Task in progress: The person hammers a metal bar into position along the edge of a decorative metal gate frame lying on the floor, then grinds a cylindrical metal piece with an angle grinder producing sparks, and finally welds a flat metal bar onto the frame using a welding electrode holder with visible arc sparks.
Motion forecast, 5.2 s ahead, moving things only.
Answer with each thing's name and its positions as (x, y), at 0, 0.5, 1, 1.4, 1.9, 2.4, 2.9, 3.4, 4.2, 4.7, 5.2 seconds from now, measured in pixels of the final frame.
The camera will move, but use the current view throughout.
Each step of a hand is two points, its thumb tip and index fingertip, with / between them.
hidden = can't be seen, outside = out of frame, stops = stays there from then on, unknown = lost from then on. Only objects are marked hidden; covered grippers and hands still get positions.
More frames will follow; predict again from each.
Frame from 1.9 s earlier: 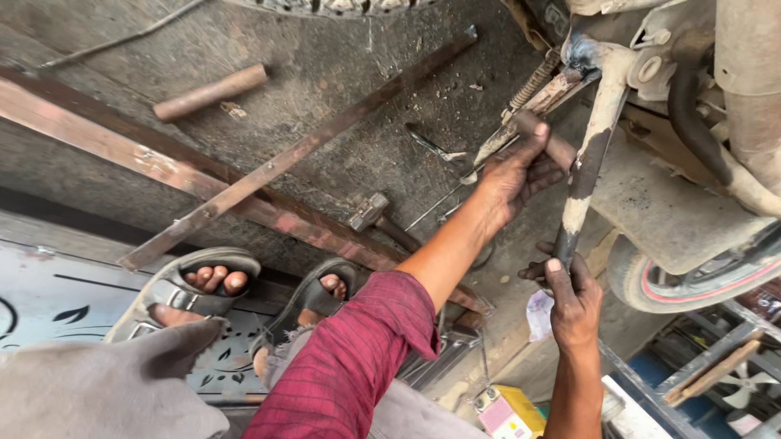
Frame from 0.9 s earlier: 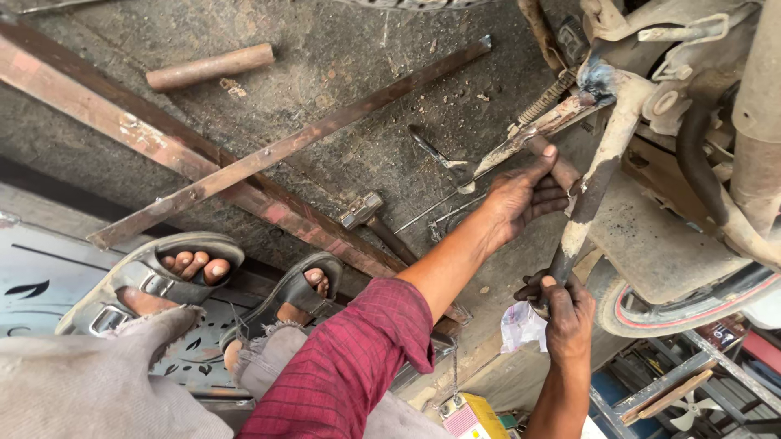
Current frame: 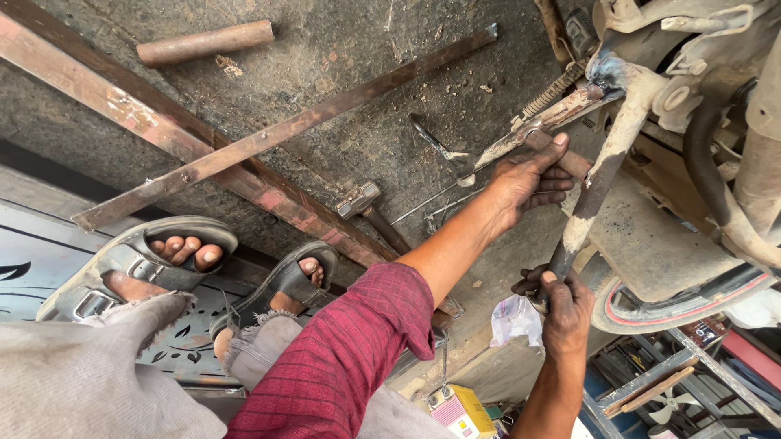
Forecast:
short rusty pipe piece: (560, 154) (562, 156) (562, 156) (562, 154) (546, 157) (541, 161) (548, 160) (554, 158) (556, 145) (544, 153) (553, 147)
left hand: (562, 142)/(565, 167) (563, 142)/(574, 165) (566, 142)/(574, 165) (563, 142)/(567, 161) (549, 144)/(551, 168) (544, 148)/(544, 170) (547, 146)/(553, 172) (549, 139)/(555, 165) (536, 125)/(562, 150) (546, 147)/(556, 158) (551, 140)/(560, 153)
right hand: (551, 276)/(532, 276) (554, 275)/(533, 272) (554, 272)/(532, 270) (570, 276)/(538, 268) (535, 234)/(543, 226) (533, 194)/(547, 177) (575, 205)/(576, 186) (580, 238)/(558, 227) (591, 222)/(562, 235) (596, 221)/(564, 235) (597, 225)/(562, 239)

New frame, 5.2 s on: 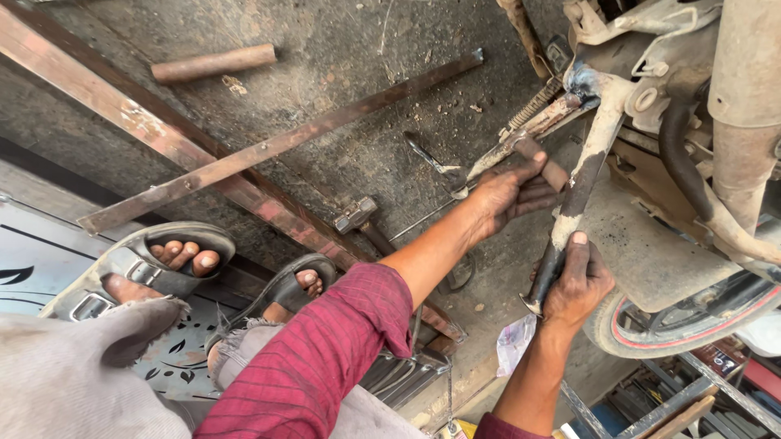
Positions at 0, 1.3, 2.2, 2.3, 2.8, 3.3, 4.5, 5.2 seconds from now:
short rusty pipe piece: (542, 165) (548, 165) (534, 177) (533, 177) (535, 174) (529, 174) hidden (491, 168)
welding electrode holder with rod: hidden hidden hidden hidden hidden hidden (423, 262) (504, 393)
left hand: (539, 158)/(549, 171) (544, 156)/(557, 171) (525, 169)/(540, 183) (523, 168)/(538, 182) (527, 166)/(540, 182) (522, 164)/(531, 180) (471, 129)/(481, 128) (484, 155)/(487, 165)
right hand: (586, 234)/(554, 250) (591, 242)/(560, 247) (622, 285)/(603, 271) (618, 282)/(601, 268) (602, 282)/(590, 268) (567, 288)/(561, 280) (415, 253)/(433, 249) (484, 377)/(476, 380)

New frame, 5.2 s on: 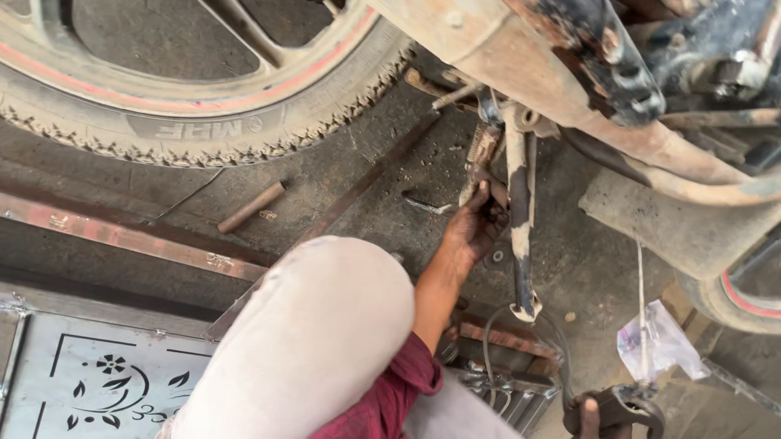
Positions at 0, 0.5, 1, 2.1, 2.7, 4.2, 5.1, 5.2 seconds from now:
short rusty pipe piece: (495, 190) (490, 187) (484, 184) (441, 171) (474, 186) (477, 186) (518, 198) (500, 191)
welding electrode holder with rod: (620, 409) (583, 394) (489, 377) (473, 364) (474, 362) (466, 364) (445, 349) (445, 361)
left hand: (484, 182)/(491, 189) (447, 180)/(452, 176) (400, 168)/(411, 167) (353, 161)/(366, 153) (407, 181)/(390, 156) (400, 182)/(402, 168) (434, 179)/(441, 163) (423, 176)/(429, 162)
right hand: (588, 395)/(583, 399) (533, 391)/(519, 384) (475, 379)/(455, 367) (463, 374)/(447, 356) (463, 369)/(451, 351) (453, 372)/(443, 355) (430, 361)/(424, 348) (423, 361)/(420, 354)

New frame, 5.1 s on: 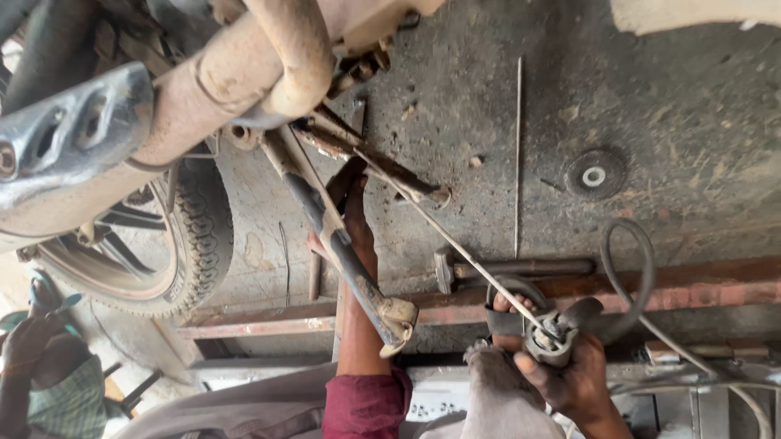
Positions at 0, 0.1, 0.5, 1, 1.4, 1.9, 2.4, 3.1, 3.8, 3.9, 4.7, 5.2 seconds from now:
short rusty pipe piece: (345, 180) (344, 180) (347, 172) (523, 208) (502, 226) stops
long flat metal bar: (342, 293) (342, 293) (342, 293) (342, 293) (342, 293) (343, 262) (298, 311) (298, 306) (299, 299) (301, 298) (299, 306) (309, 301)
welding electrode holder with rod: (555, 338) (572, 353) (620, 311) (723, 290) outside outside outside outside outside outside (736, 259) (690, 233)
left hand: (356, 184)/(344, 168) (359, 183)/(351, 168) (355, 190)/(348, 185) (540, 206)/(524, 203) (472, 224)/(454, 220) (399, 211)/(395, 215) (371, 258)/(384, 268) (368, 245)/(386, 255) (372, 241)/(390, 252) (373, 240)/(391, 251) (375, 249)/(392, 252) (379, 241)/(400, 249)
right hand: (522, 362)/(525, 343) (523, 361)/(532, 350) (583, 331)/(587, 312) (686, 289)/(674, 286) (750, 226)/(747, 228) outside outside outside (680, 308)/(743, 275) (670, 289)/(733, 262) (663, 275)/(717, 246) (606, 246)/(653, 198)

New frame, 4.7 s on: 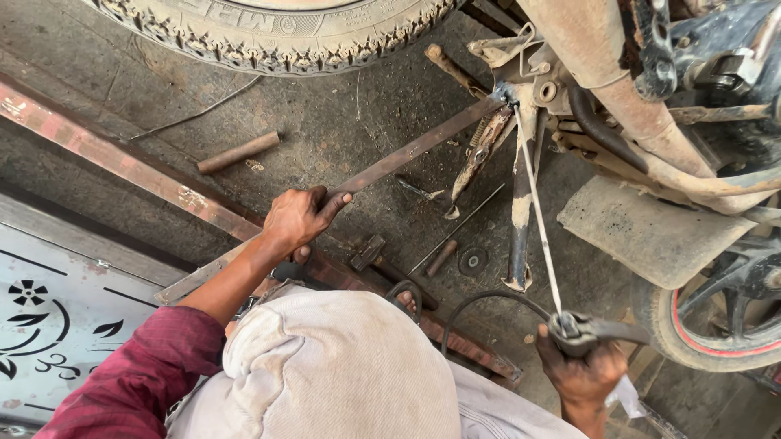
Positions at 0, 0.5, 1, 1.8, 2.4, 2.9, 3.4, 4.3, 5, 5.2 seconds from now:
welding electrode holder with rod: (576, 332) (586, 315) (589, 316) (581, 324) (605, 364) (579, 324) (589, 311) (566, 318) stops
right hand: (545, 328)/(565, 325) (546, 304)/(571, 296) (548, 306)/(576, 301) (548, 314)/(568, 319) (561, 342)/(584, 348) (547, 318)/(569, 318) (552, 308)/(569, 306) (540, 309)/(565, 303) stops

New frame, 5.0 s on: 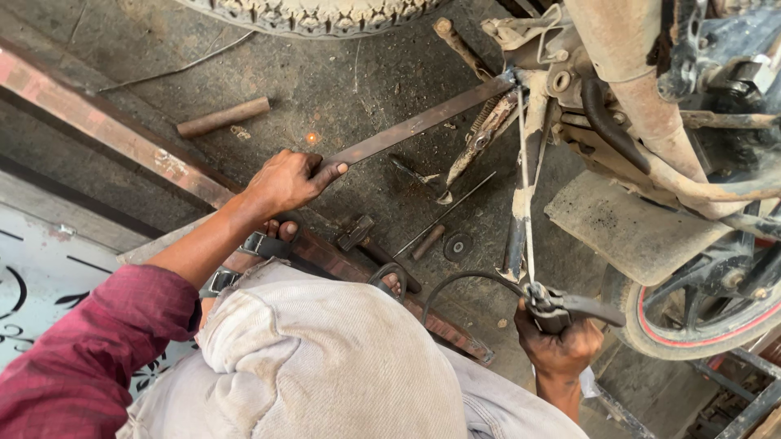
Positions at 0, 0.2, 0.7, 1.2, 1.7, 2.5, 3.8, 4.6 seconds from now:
welding electrode holder with rod: (549, 310) (548, 308) (550, 304) (554, 302) (567, 314) (562, 297) (580, 312) (573, 300)
right hand: (525, 298)/(550, 295) (523, 297)/(549, 294) (521, 296)/(555, 292) (522, 295)/(550, 288) (530, 301)/(561, 294) (526, 290)/(557, 285) (541, 303)/(573, 299) (535, 294)/(565, 288)

